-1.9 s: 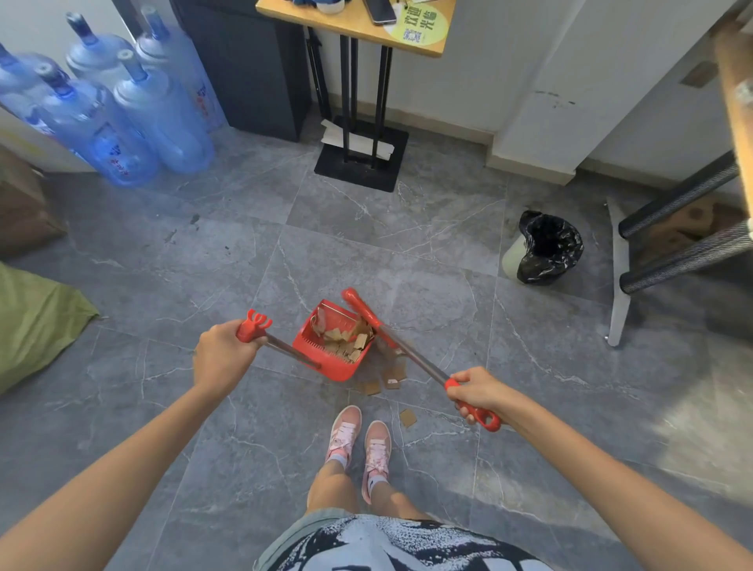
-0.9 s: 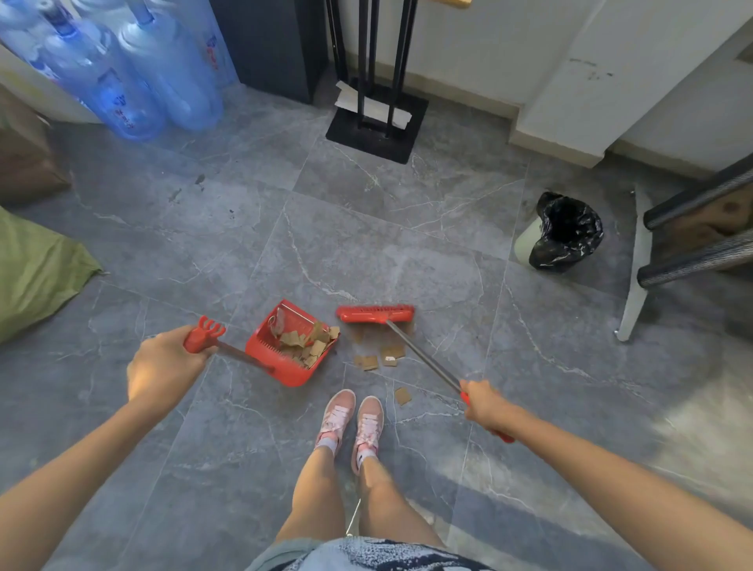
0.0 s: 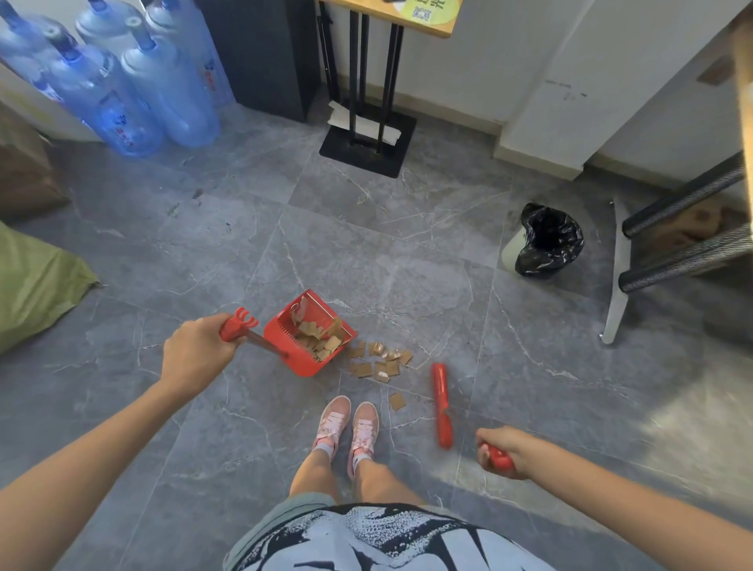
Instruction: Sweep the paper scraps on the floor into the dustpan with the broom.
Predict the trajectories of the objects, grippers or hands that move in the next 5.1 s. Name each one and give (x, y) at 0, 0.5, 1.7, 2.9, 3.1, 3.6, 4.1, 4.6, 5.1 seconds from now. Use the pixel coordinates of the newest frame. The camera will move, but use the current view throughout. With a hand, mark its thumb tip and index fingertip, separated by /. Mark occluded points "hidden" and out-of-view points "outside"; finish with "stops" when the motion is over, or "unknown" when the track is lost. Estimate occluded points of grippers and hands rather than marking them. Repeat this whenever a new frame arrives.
red broom with metal handle: (459, 424) (418, 391) (424, 326) (364, 348) (335, 364) (325, 388) (387, 352) (409, 360) (380, 383)
red long-handled dustpan: (299, 337) (297, 333) (274, 350) (272, 354) (269, 358) (263, 365) (277, 355) (256, 363) (288, 355)
pile of brown paper scraps: (371, 359) (374, 357) (356, 337) (326, 342) (298, 353) (276, 366) (295, 356) (274, 366) (305, 362)
left hand: (245, 337)/(238, 331) (242, 337)/(236, 329) (226, 349)/(219, 342) (246, 370)/(251, 359) (247, 369)/(251, 358) (233, 366)/(235, 362) (222, 359)/(219, 352) (201, 367)/(198, 358) (249, 363)/(254, 352)
right hand: (478, 446)/(483, 443) (427, 387)/(439, 384) (451, 344)/(456, 336) (376, 386)/(376, 386) (346, 405)/(349, 407) (363, 428)/(354, 425) (437, 388)/(430, 385) (445, 395)/(443, 390) (395, 421)/(395, 416)

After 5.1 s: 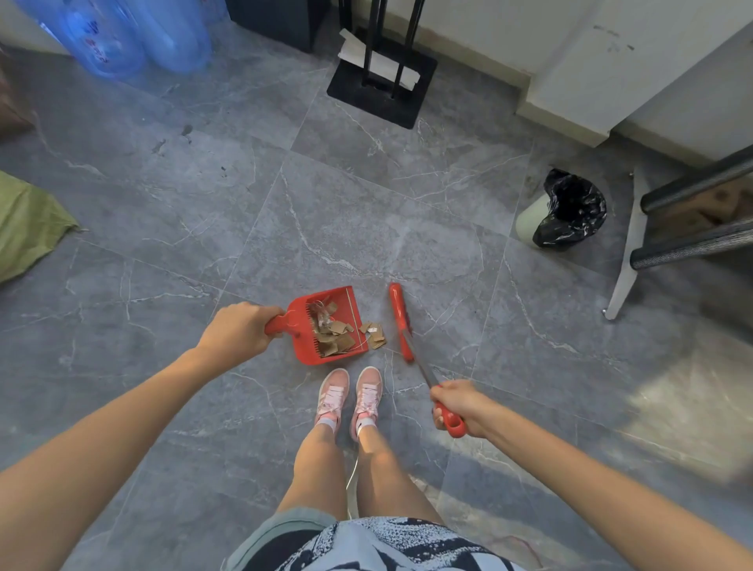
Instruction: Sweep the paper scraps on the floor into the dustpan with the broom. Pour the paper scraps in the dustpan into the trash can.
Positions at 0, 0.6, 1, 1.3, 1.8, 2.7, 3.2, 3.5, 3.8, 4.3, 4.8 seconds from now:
red broom with metal handle: (419, 360) (371, 360) (394, 380) (437, 353) (598, 310) (723, 288) outside outside outside outside outside
red long-handled dustpan: (318, 326) (312, 327) (324, 334) (353, 304) (466, 224) (643, 163) (668, 90) (705, 34) outside outside outside
pile of brown paper scraps: (334, 333) (327, 327) (334, 337) (366, 310) (481, 235) (655, 171) (677, 99) (714, 43) outside outside outside
left hand: (275, 334)/(281, 321) (283, 330)/(290, 319) (283, 336)/(280, 323) (300, 307)/(292, 293) (398, 192)/(388, 176) (614, 99)/(612, 92) (650, 22)/(645, 13) outside outside outside (715, 78)/(734, 81)
right hand: (435, 401)/(437, 397) (392, 405)/(388, 403) (438, 439)/(424, 418) (489, 423)/(476, 383) (652, 394)/(639, 350) outside/(724, 343) outside outside outside outside outside

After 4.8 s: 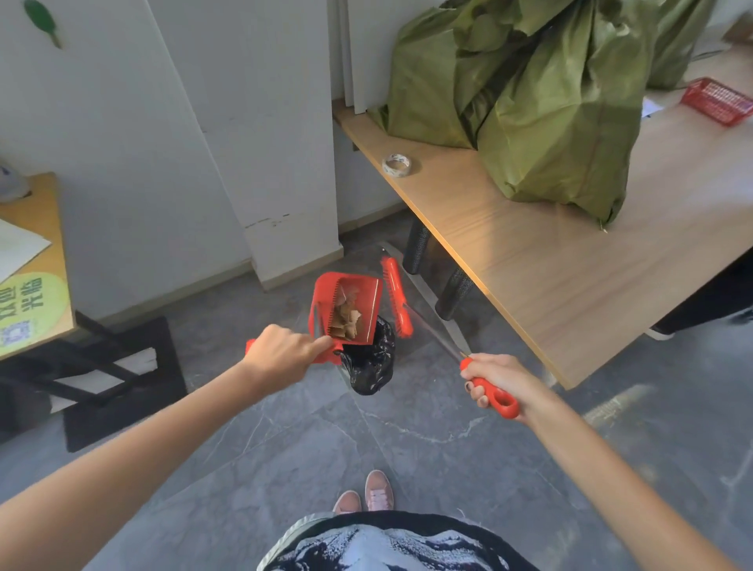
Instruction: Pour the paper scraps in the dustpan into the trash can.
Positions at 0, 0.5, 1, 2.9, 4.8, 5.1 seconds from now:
red broom with metal handle: (438, 338) (422, 357) (430, 362) (438, 368) (439, 368) (436, 347)
red long-handled dustpan: (338, 312) (347, 323) (349, 335) (362, 327) (349, 304) (336, 302)
pile of brown paper scraps: (345, 317) (358, 328) (359, 343) (359, 343) (358, 367) (358, 367)
left hand: (297, 362)/(312, 353) (322, 388)/(329, 372) (305, 368)/(310, 370) (325, 311)/(326, 312) (340, 263)/(325, 259) (316, 258)/(302, 253)
right hand: (464, 379)/(458, 373) (437, 402)/(440, 396) (444, 405)/(448, 400) (452, 408)/(451, 391) (456, 406)/(459, 400) (452, 382)/(453, 377)

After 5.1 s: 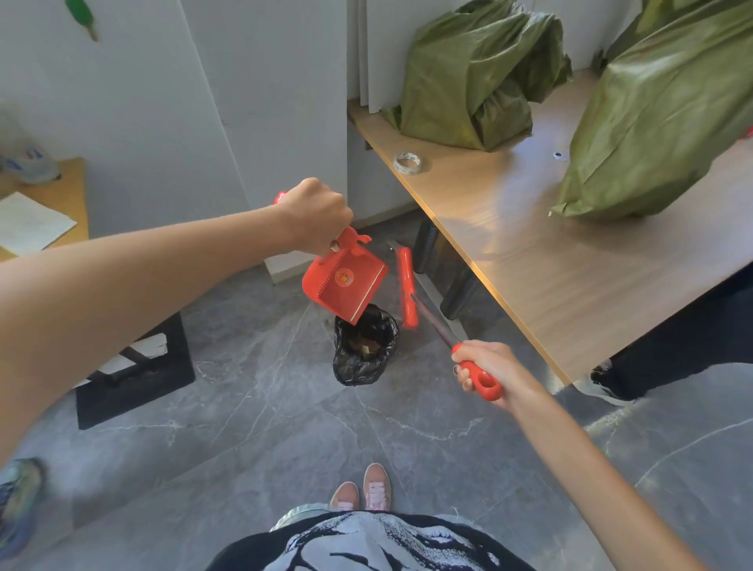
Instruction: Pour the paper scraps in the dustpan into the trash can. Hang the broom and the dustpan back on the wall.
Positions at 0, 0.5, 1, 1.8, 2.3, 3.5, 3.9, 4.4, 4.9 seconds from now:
red broom with metal handle: (438, 326) (387, 286) (330, 272) (248, 283) (240, 300) (184, 282) (179, 286) (165, 257) (109, 148)
red long-handled dustpan: (345, 279) (302, 259) (247, 278) (199, 295) (198, 303) (188, 308) (179, 308) (175, 301) (128, 232)
left hand: (328, 238)/(315, 231) (286, 210)/(266, 205) (219, 237)/(194, 233) (174, 282)/(166, 284) (185, 313)/(173, 311) (205, 309)/(194, 319) (198, 312)/(192, 321) (184, 283)/(176, 292) (125, 160)/(99, 165)
right hand: (452, 360)/(453, 356) (411, 309)/(411, 310) (360, 288)/(359, 287) (274, 294)/(273, 287) (253, 313)/(255, 309) (189, 283)/(197, 275) (186, 287)/(193, 281) (161, 253)/(177, 254) (95, 113)/(101, 122)

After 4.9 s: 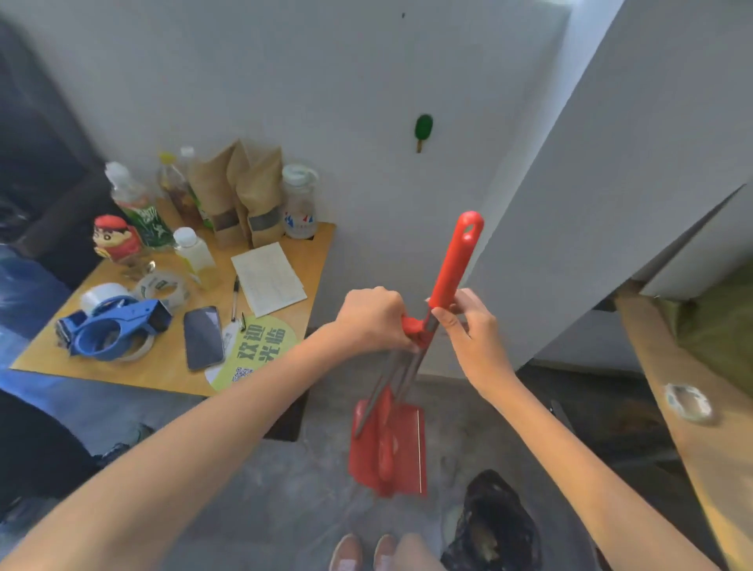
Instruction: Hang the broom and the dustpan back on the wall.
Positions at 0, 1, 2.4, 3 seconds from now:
red broom with metal handle: (421, 344) (439, 222) (407, 209) (403, 220)
red long-handled dustpan: (384, 438) (408, 324) (392, 269) (392, 273)
left hand: (422, 347)/(389, 331) (423, 242)/(410, 231) (399, 229)/(396, 225) (394, 231)/(393, 227)
right hand: (433, 305)/(427, 306) (447, 177)/(441, 177) (411, 188)/(406, 191) (409, 191)/(406, 199)

